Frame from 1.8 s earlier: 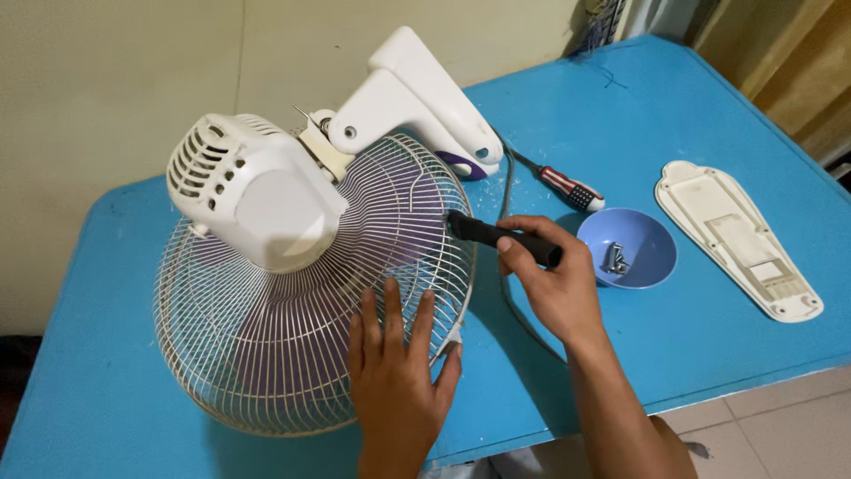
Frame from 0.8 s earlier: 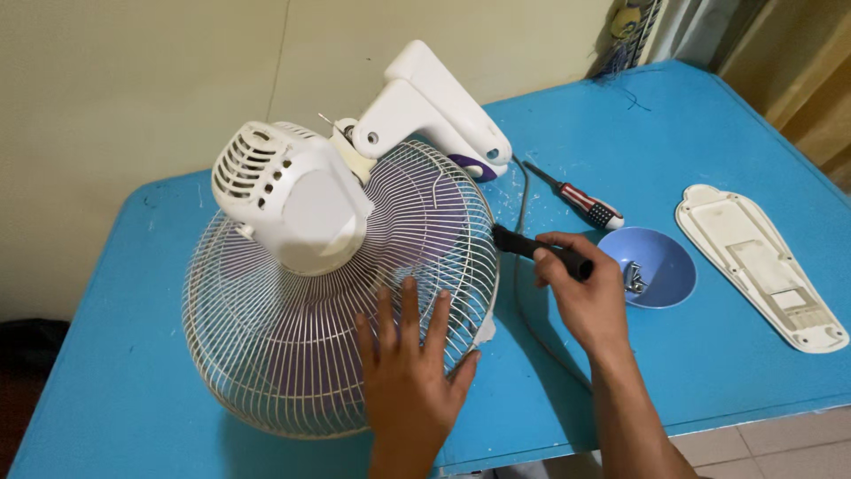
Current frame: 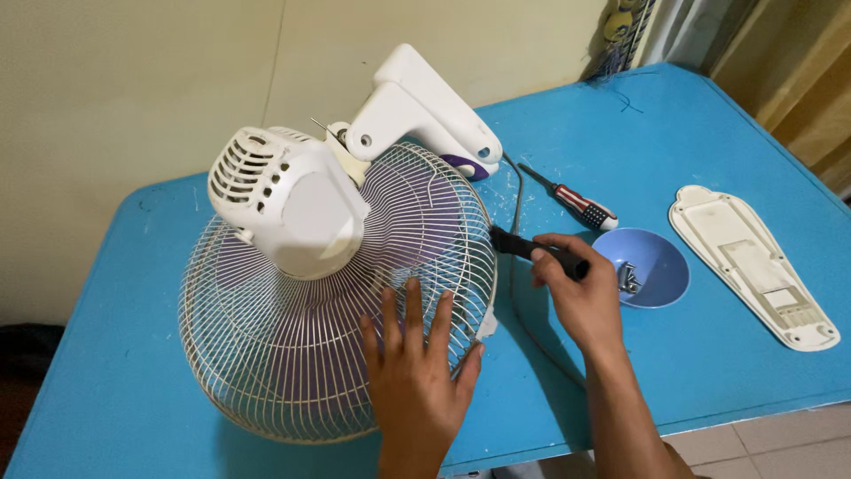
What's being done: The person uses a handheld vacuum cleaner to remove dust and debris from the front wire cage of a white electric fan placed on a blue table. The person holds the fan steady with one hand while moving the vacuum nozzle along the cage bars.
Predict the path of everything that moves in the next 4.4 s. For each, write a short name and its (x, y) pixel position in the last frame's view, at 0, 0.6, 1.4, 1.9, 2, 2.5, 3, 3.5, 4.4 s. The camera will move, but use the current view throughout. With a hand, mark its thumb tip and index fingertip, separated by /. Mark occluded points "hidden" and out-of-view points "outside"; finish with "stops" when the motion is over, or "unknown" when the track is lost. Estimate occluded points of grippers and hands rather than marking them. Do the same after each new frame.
black brush nozzle: (539, 251) (536, 258) (536, 270) (551, 272) (546, 278) (538, 281) (541, 298) (553, 321) (542, 348)
white electric fan: (338, 266) (339, 266) (347, 266) (354, 271) (351, 272) (349, 283) (346, 298) (346, 316) (337, 331)
left hand: (479, 346)/(444, 297) (480, 356)/(447, 299) (469, 371)/(445, 309) (480, 368)/(451, 307) (481, 366)/(452, 308) (492, 370)/(458, 314) (459, 405)/(431, 352) (459, 411)/(426, 359) (459, 410)/(425, 359)
right hand: (534, 255)/(533, 241) (538, 267)/(534, 252) (535, 276)/(533, 260) (545, 273)/(545, 259) (544, 285)/(543, 267) (537, 290)/(535, 273) (538, 301)/(536, 284) (552, 323)/(552, 307) (543, 351)/(543, 336)

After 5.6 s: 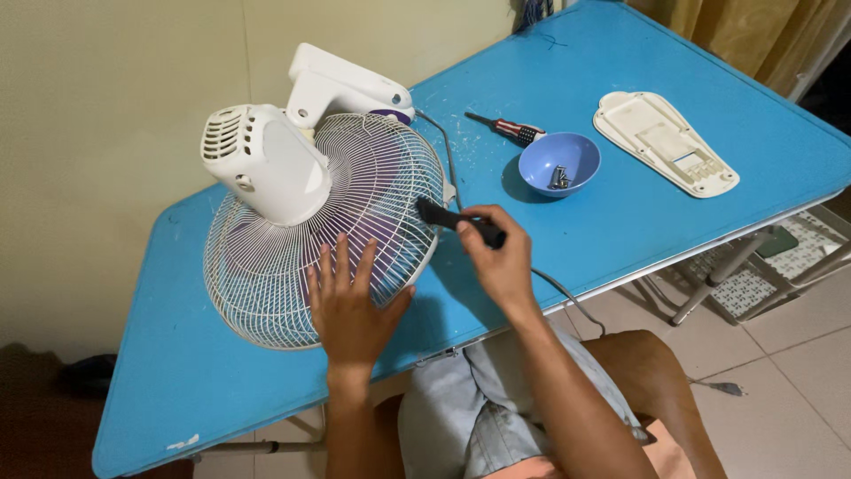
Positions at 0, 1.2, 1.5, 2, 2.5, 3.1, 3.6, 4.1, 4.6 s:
left hand: (413, 286)/(371, 240) (420, 280)/(377, 236) (417, 288)/(381, 238) (413, 299)/(382, 249) (413, 298)/(380, 253) (415, 297)/(373, 258) stops
right hand: (462, 222)/(462, 212) (459, 223)/(465, 212) (472, 229)/(469, 215) (486, 235)/(473, 215) (478, 234)/(465, 211) (459, 221)/(458, 200) (460, 230)/(454, 210) (451, 228)/(445, 203) (465, 234)/(455, 210)

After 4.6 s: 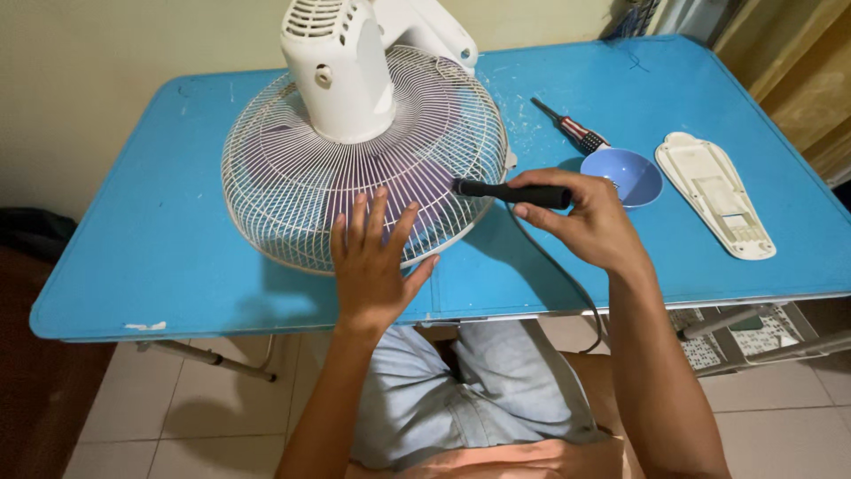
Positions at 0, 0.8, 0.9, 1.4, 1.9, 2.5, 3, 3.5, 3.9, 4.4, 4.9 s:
black brush nozzle: (512, 193) (501, 188) (494, 184) (497, 193) (497, 202) (497, 212) (493, 205) (491, 197) (492, 196) (501, 206) (492, 207)
left hand: (434, 259)/(413, 208) (433, 257)/(414, 205) (432, 259)/(413, 206) (432, 258)/(416, 204) (413, 267)/(396, 210) (412, 266)/(395, 213) (411, 266)/(394, 213) (421, 260)/(403, 210) (427, 258)/(407, 208) (424, 261)/(405, 207) (415, 262)/(387, 205)
right hand: (515, 212)/(514, 185) (504, 203)/(501, 179) (497, 202)/(495, 175) (502, 208)/(500, 185) (501, 217)/(499, 194) (501, 228)/(493, 205) (496, 221)/(491, 197) (495, 212)/(490, 190) (494, 210)/(490, 186) (499, 217)/(493, 198) (494, 220)/(489, 201)

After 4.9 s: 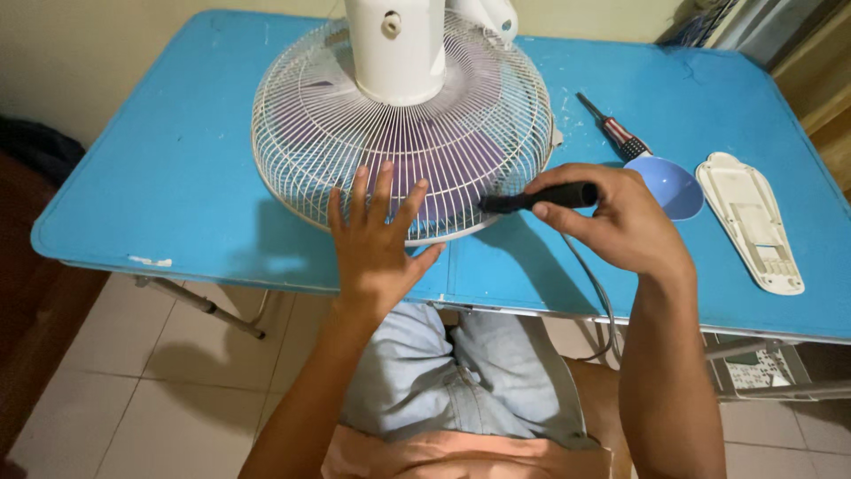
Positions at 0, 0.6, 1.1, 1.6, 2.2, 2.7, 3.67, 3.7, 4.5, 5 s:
black brush nozzle: (539, 200) (545, 198) (539, 199) (533, 191) (537, 188) (547, 207) (539, 213) (540, 210) (541, 218) (537, 201)
left hand: (439, 245)/(425, 180) (457, 238)/(439, 178) (425, 246)/(420, 178) (426, 247)/(421, 179) (441, 244)/(435, 180) stops
right hand: (539, 213)/(536, 192) (541, 216)/(533, 191) (537, 216)/(531, 191) (528, 206)/(527, 182) (534, 205)/(532, 177) (544, 220)/(540, 198) (536, 227)/(536, 202) (536, 222)/(537, 196) (538, 236)/(537, 210) (532, 219)/(533, 191)

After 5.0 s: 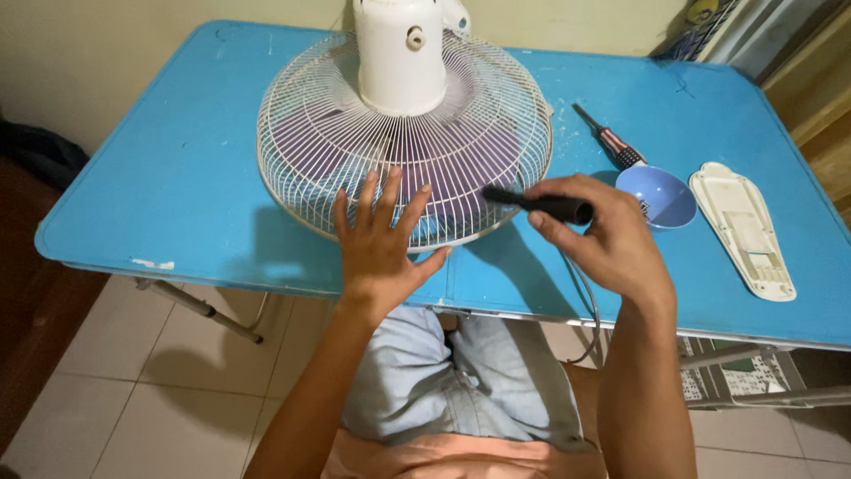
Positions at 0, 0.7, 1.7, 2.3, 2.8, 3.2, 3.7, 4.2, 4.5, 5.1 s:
black brush nozzle: (537, 204) (541, 219) (540, 206) (539, 223) (542, 228) (542, 219) (540, 198) (536, 204) (534, 197) (544, 219)
left hand: (445, 251)/(427, 187) (444, 252)/(430, 188) (464, 248)/(448, 186) (439, 253)/(427, 187) (441, 252)/(428, 186) (451, 246)/(433, 186) (453, 247)/(434, 186) (451, 245)/(429, 177) stops
right hand: (532, 221)/(533, 194) (531, 234)/(532, 207) (536, 220)/(536, 194) (539, 239)/(537, 212) (541, 246)/(536, 220) (541, 236)/(539, 210) (537, 218)/(536, 188) (529, 226)/(528, 196) (529, 216)/(529, 189) (540, 236)/(535, 212)

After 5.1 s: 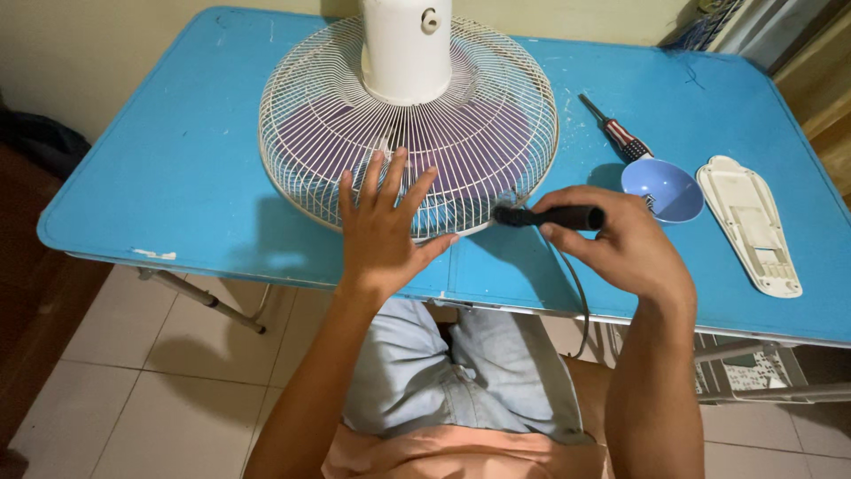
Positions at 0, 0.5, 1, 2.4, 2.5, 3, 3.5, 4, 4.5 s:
black brush nozzle: (548, 217) (551, 213) (552, 205) (536, 216) (538, 202) (533, 203) (530, 213) (533, 205) (527, 205)
right hand: (543, 235)/(538, 210) (547, 231)/(544, 203) (544, 224)/(545, 192) (530, 233)/(526, 209) (528, 215)/(530, 186) (525, 219)/(524, 190) (525, 233)/(520, 204) (524, 222)/(523, 195) (519, 227)/(517, 195)

